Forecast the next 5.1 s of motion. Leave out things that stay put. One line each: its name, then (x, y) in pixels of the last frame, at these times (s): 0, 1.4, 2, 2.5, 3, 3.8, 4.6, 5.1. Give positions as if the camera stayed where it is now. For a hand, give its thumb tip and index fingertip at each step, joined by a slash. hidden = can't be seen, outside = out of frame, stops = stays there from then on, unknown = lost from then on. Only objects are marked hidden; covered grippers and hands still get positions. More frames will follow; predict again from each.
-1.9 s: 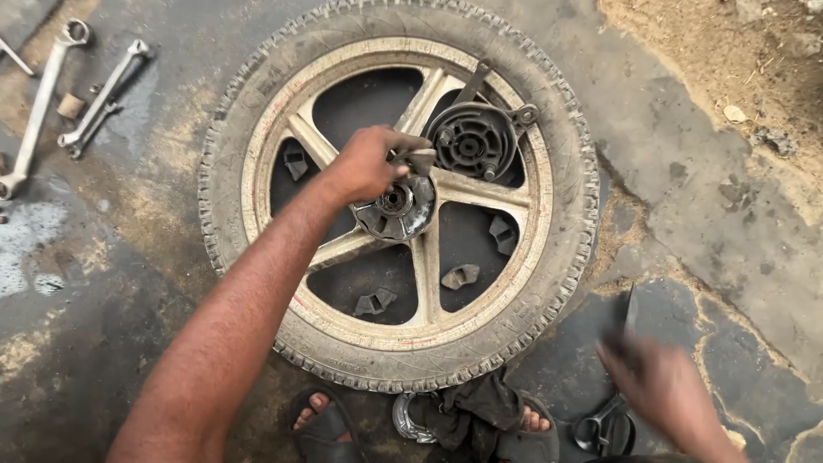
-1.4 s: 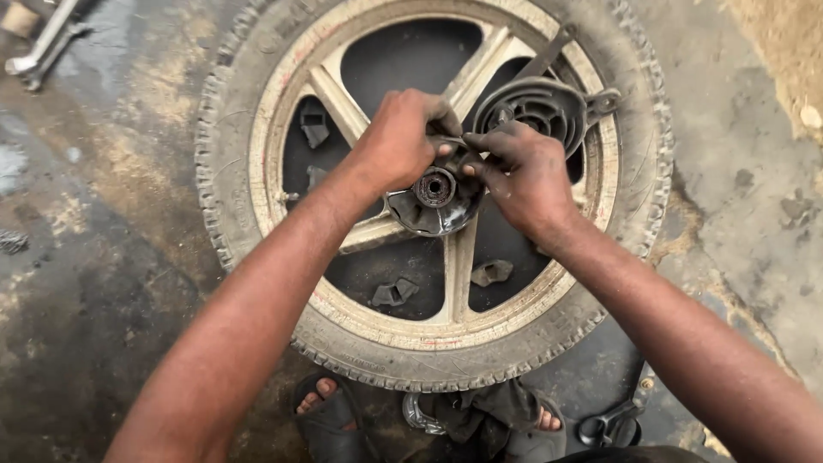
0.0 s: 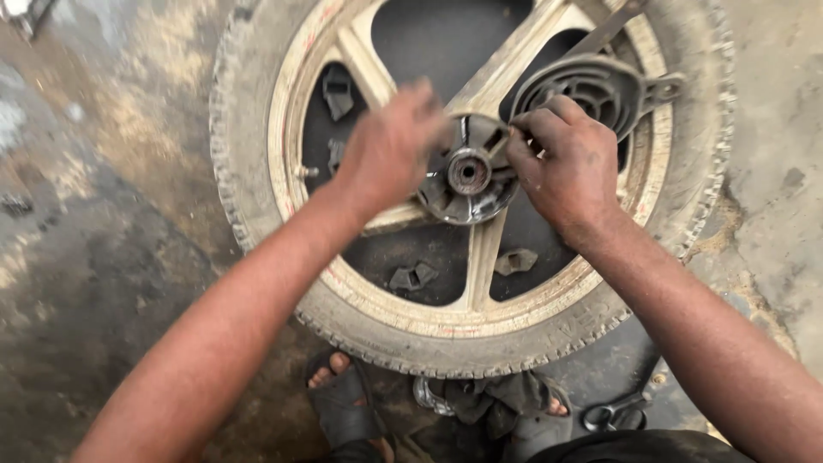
dusty rubber damper block: (504, 170) hidden (520, 258) (510, 261) (513, 256) (522, 256) hidden hidden
left hand: (430, 122)/(440, 124) (426, 145)/(442, 136) (435, 152)/(438, 137) (435, 140)/(453, 128) (413, 126)/(416, 114) (418, 157)/(404, 149) (446, 95)/(451, 81) unknown
right hand: (513, 136)/(522, 126) (511, 152)/(513, 143) (530, 252)/(541, 251) (522, 269)/(533, 263) (527, 265)/(535, 257) (536, 260)/(543, 253) unknown

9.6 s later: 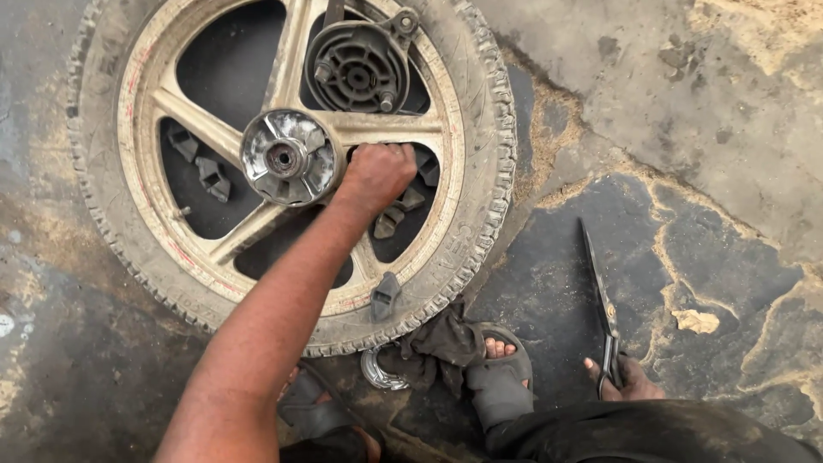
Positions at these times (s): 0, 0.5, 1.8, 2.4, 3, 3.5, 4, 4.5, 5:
large metal scissors: (607, 313) (594, 304) (554, 295) (511, 323) (495, 313) (480, 316) (476, 314) (470, 300) (597, 296)
grey rubber sheet: hidden (436, 156) (467, 220) (463, 212) (475, 205) (465, 212) (460, 217) (444, 214) (396, 138)
left hand: (393, 167)/(390, 159) (411, 148)/(408, 119) (465, 208)/(472, 198) (467, 195)/(466, 182) (481, 207)/(476, 188) (478, 201)/(465, 184) (472, 203)/(459, 186) (452, 203)/(447, 180) (535, 183)/(548, 175)
right hand: (590, 368)/(612, 371) (572, 358)/(582, 328) (566, 331)/(530, 304) (525, 379)/(508, 339) (523, 365)/(497, 322) (525, 371)/(492, 321) (520, 366)/(495, 326) (495, 345)/(496, 342) (570, 358)/(564, 342)

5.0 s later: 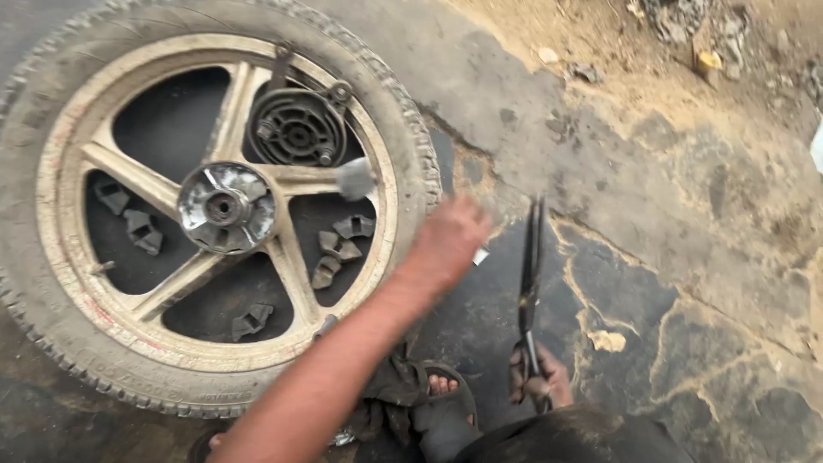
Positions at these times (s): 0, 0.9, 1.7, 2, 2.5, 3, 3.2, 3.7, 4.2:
large metal scissors: (527, 302) (521, 226) (505, 241) (473, 265) (468, 272) (465, 265) (463, 267) (463, 274) (465, 275)
small cut rubber piece: (477, 253) (495, 256) (450, 198) (456, 201) (454, 198) (449, 196) (449, 199) (441, 203) (436, 196)
left hand: (471, 220)/(481, 213) (486, 263)/(492, 250) (455, 214)/(450, 195) (455, 205)/(454, 190) (449, 202)/(449, 191) (447, 200)/(441, 194) (445, 204)/(440, 199) (441, 203)/(435, 197) (431, 198)/(424, 185)
right hand: (515, 376)/(509, 365) (523, 307)/(485, 286) (514, 328)/(477, 294) (487, 355)/(458, 323) (500, 367)/(455, 324) (481, 354)/(453, 320) (477, 352)/(458, 330) (467, 359)/(462, 346) (485, 369)/(469, 335)

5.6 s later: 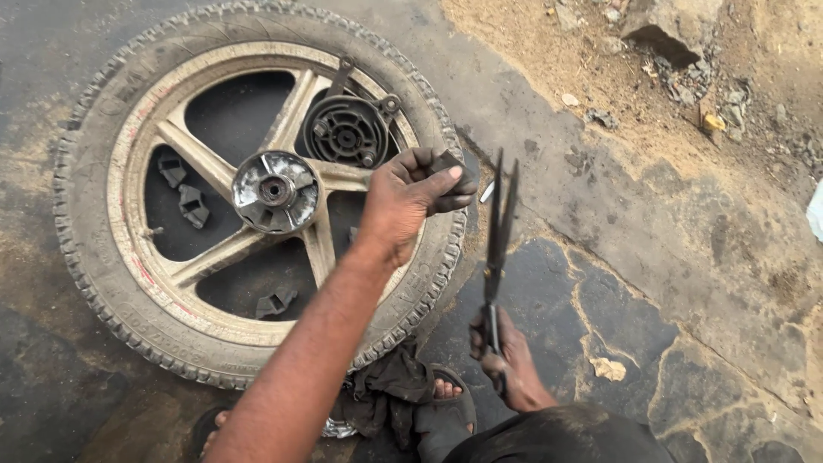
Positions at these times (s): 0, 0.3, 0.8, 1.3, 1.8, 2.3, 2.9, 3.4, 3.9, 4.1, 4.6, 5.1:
large metal scissors: (494, 273) (479, 267) (499, 278) (544, 288) (555, 298) (561, 302) (545, 294) (526, 301) (527, 311) (527, 314) (525, 301) (488, 306)
worn rubber damper block: (267, 217) (267, 217) (267, 217) (267, 217) (267, 217) (267, 217) (275, 219) hidden hidden hidden (208, 289) (208, 289)
grey rubber sheet: (382, 186) (382, 186) (382, 186) (382, 186) (382, 186) (382, 186) (382, 186) (382, 186) (382, 186) (382, 186) (382, 186) (389, 164)
small cut rubber piece: (450, 172) (468, 187) (432, 182) (252, 159) hidden hidden hidden hidden hidden hidden hidden hidden
left hand: (456, 180)/(454, 164) (470, 189)/(459, 173) (440, 182)/(438, 165) (263, 158)/(253, 154) (268, 148)/(277, 157) (284, 168)/(278, 172) (263, 228)/(269, 219) (293, 215)/(269, 218) (254, 263)/(245, 250) (267, 249)/(231, 255) (267, 299)/(269, 293) (385, 171)/(372, 164)
right hand: (496, 319)/(481, 327) (487, 353)/(464, 320) (481, 337)/(487, 336) (529, 341)/(553, 340) (535, 348)/(564, 350) (538, 357)/(566, 360) (526, 349)/(555, 355) (520, 350)/(544, 339) unknown

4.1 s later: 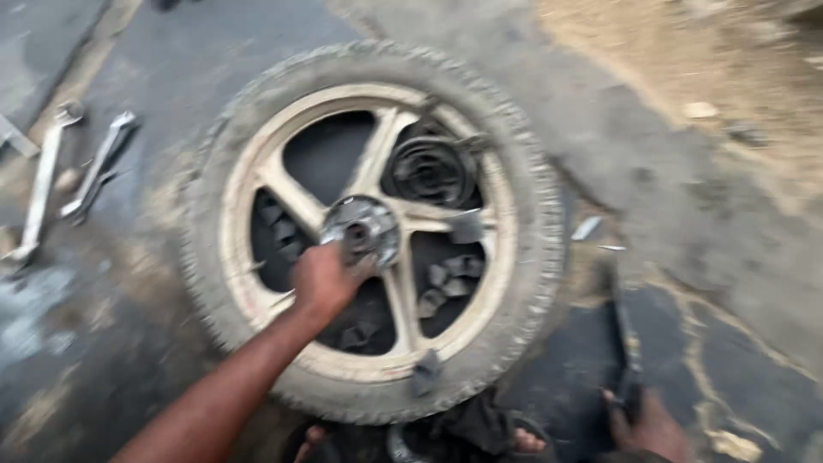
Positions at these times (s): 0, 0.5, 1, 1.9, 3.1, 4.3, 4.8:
large metal scissors: (628, 345) (628, 333) (586, 338) (528, 327) (521, 302) (511, 298) (511, 297)
grey rubber sheet: (465, 226) (465, 226) (497, 195) (473, 201) (490, 231) (456, 211) (473, 246)
left hand: (364, 261)/(331, 263) (362, 310)/(364, 304) (493, 202)/(479, 194) (455, 201)/(459, 178) (485, 230)/(478, 209) (452, 221)/(458, 198) (482, 236)/(481, 229)
right hand: (598, 394)/(627, 393) (606, 392)/(631, 401) (578, 414)/(584, 396) (551, 428)/(537, 386) (545, 418)/(516, 362) (516, 387)/(509, 359) (504, 377)/(505, 352)

